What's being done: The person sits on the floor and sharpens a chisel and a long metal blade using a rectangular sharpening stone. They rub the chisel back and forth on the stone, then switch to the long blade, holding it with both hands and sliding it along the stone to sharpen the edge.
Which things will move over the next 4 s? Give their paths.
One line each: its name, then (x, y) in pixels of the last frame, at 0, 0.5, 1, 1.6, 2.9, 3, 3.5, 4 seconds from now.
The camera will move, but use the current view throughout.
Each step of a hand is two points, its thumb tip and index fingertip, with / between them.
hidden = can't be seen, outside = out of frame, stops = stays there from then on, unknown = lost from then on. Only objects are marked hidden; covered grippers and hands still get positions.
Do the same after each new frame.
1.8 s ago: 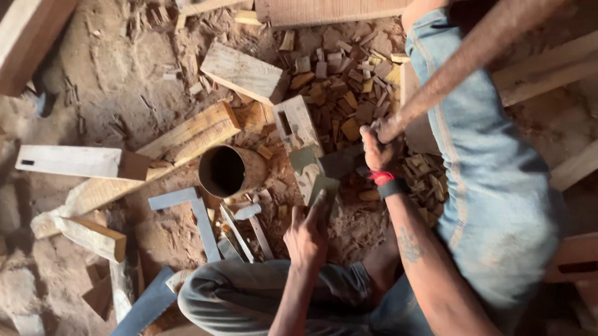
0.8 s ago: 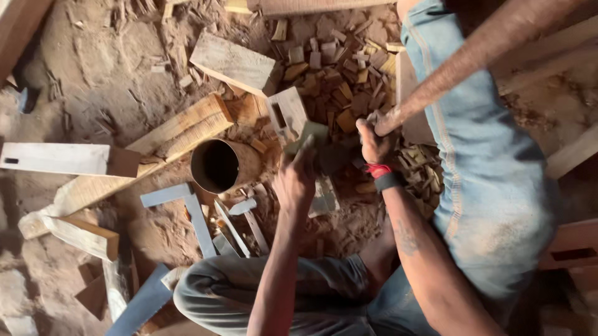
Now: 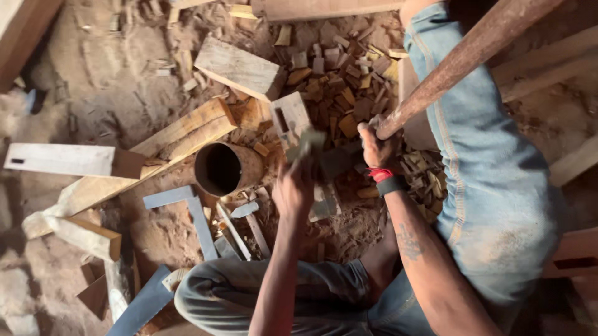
rectangular sharpening stone: (308, 149) (302, 140) (298, 218) (314, 208) (310, 215) (309, 219) (299, 207) (298, 208)
adze with long wooden handle: (439, 84) (432, 80) (464, 97) (466, 77) (482, 91) (475, 113) (442, 74) (472, 131)
left hand: (308, 175)/(308, 164) (299, 156)/(298, 143) (281, 215)/(305, 209) (291, 204)/(320, 195) (294, 214)/(308, 201) (294, 217)/(308, 203) (297, 216)/(295, 193) (284, 206)/(298, 191)
right hand: (360, 123)/(369, 131) (362, 121)/(371, 128) (381, 106)/(388, 107) outside/(530, 1) (387, 118)/(382, 120) (389, 119)/(387, 123) (385, 135)/(385, 121) (382, 147)/(383, 133)

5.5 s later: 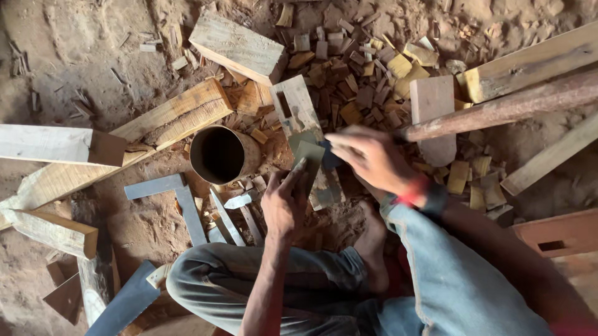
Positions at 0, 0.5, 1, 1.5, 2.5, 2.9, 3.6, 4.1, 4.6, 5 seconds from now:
rectangular sharpening stone: (306, 166) (313, 174) (308, 144) (313, 171) (310, 135) (307, 137) (307, 144) (309, 156) (316, 176) (313, 171)
left hand: (302, 177)/(301, 162) (307, 182)/(309, 163) (308, 169)/(309, 151) (311, 170)/(311, 151) (311, 163)/(313, 147) (311, 164)/(312, 149) (311, 164)/(310, 146) (310, 164)/(312, 149) (312, 170)/(316, 156) (312, 173)/(313, 156)
right hand: (344, 158)/(337, 145) (327, 153)/(327, 150) (329, 141)/(327, 138) (329, 148)/(328, 144) (329, 136)/(328, 135) (329, 137)/(327, 134) (328, 140)/(328, 137) (329, 142)/(331, 139) (334, 150)/(333, 149) (333, 149)/(332, 148)

